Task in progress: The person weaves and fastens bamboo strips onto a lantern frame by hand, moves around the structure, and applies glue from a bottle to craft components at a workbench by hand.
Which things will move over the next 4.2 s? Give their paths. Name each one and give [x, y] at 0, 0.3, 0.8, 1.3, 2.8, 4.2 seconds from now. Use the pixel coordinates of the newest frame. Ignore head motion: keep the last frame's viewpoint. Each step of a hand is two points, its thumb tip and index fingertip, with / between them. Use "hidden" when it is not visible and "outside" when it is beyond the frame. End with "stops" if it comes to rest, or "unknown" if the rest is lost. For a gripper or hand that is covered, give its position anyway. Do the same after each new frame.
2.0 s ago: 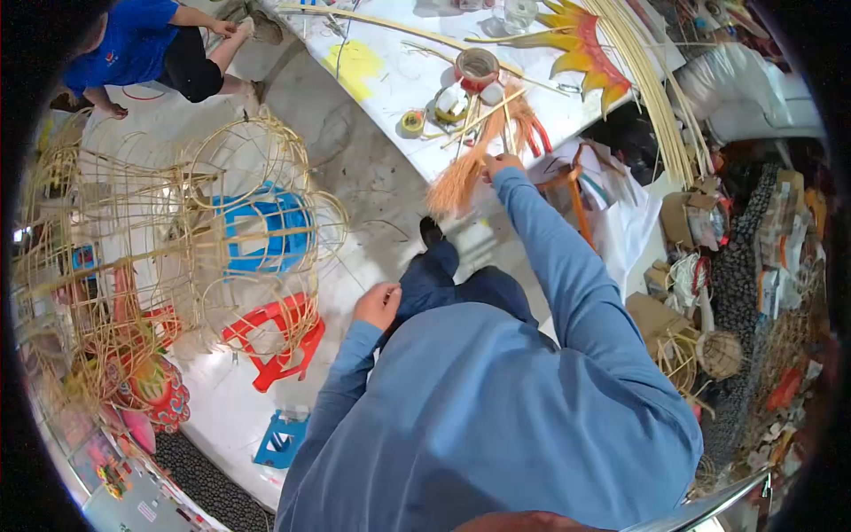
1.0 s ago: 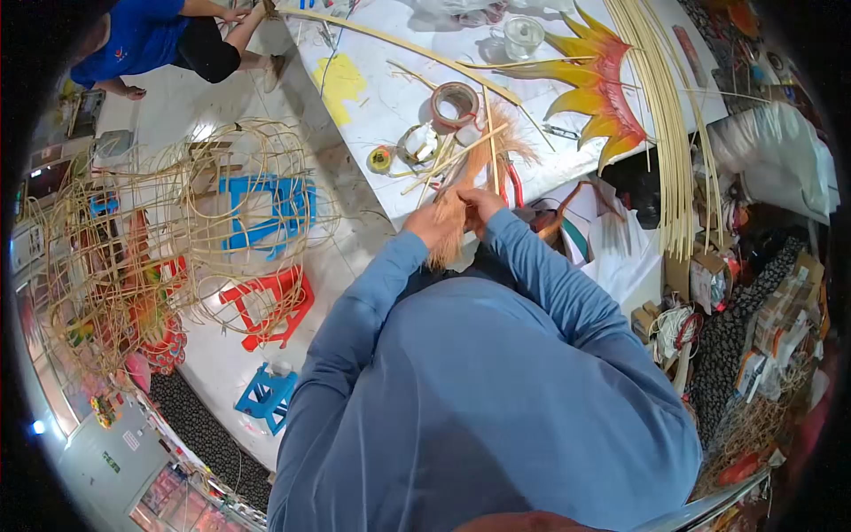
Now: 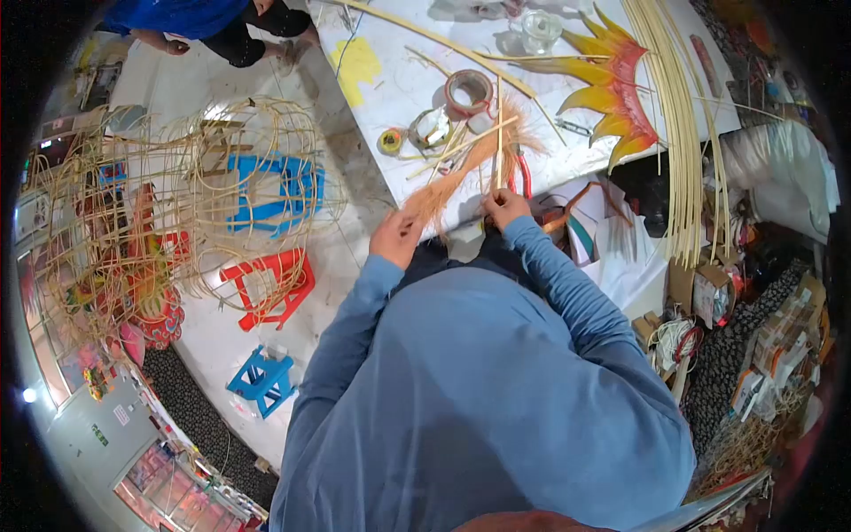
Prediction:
small white glue bottle: [431, 126] [431, 126] [431, 126] [431, 126] [405, 195] hidden
left hand: [420, 224]/[415, 215] [390, 262]/[388, 258] [384, 298]/[382, 294] [387, 297]/[384, 293] [394, 211]/[397, 197] [303, 258]/[307, 240]
right hand: [486, 201]/[490, 202] [494, 165]/[499, 169] [484, 107]/[502, 109] [471, 121]/[480, 119] [396, 202]/[402, 191] unknown

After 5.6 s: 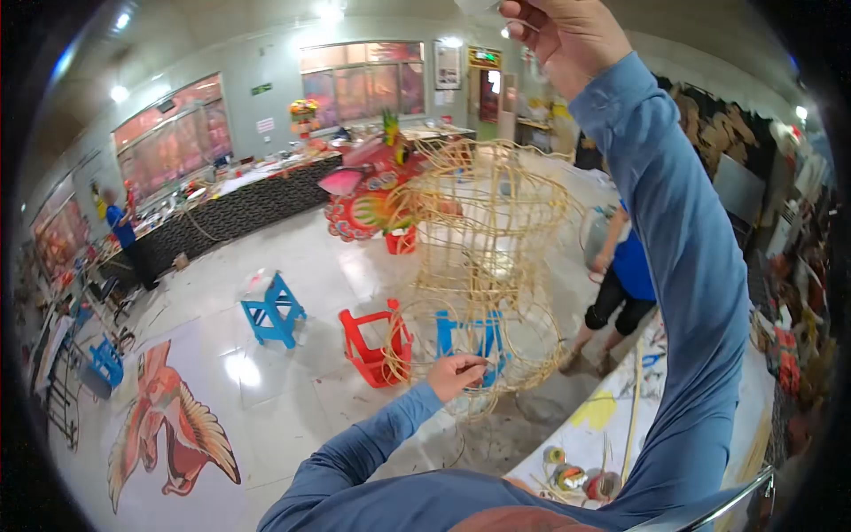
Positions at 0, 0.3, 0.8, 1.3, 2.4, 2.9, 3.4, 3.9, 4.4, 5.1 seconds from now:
small white glue bottle: [476, 5] [393, 9] outside [438, 85] [544, 438] [538, 474] [539, 470] [577, 469] stops
left hand: [480, 369]/[485, 364] [451, 373]/[456, 368] [461, 373]/[466, 370] [455, 373]/[458, 368] [542, 426]/[547, 422] [537, 468]/[547, 458] [550, 466]/[564, 454] [521, 464]/[528, 453] [437, 467]/[438, 457] [467, 468]/[471, 459]
right hand: outside outside outside [462, 66]/[458, 55] [551, 445]/[557, 434] [540, 479]/[548, 471] [543, 473]/[551, 461] [571, 469]/[581, 473] stops

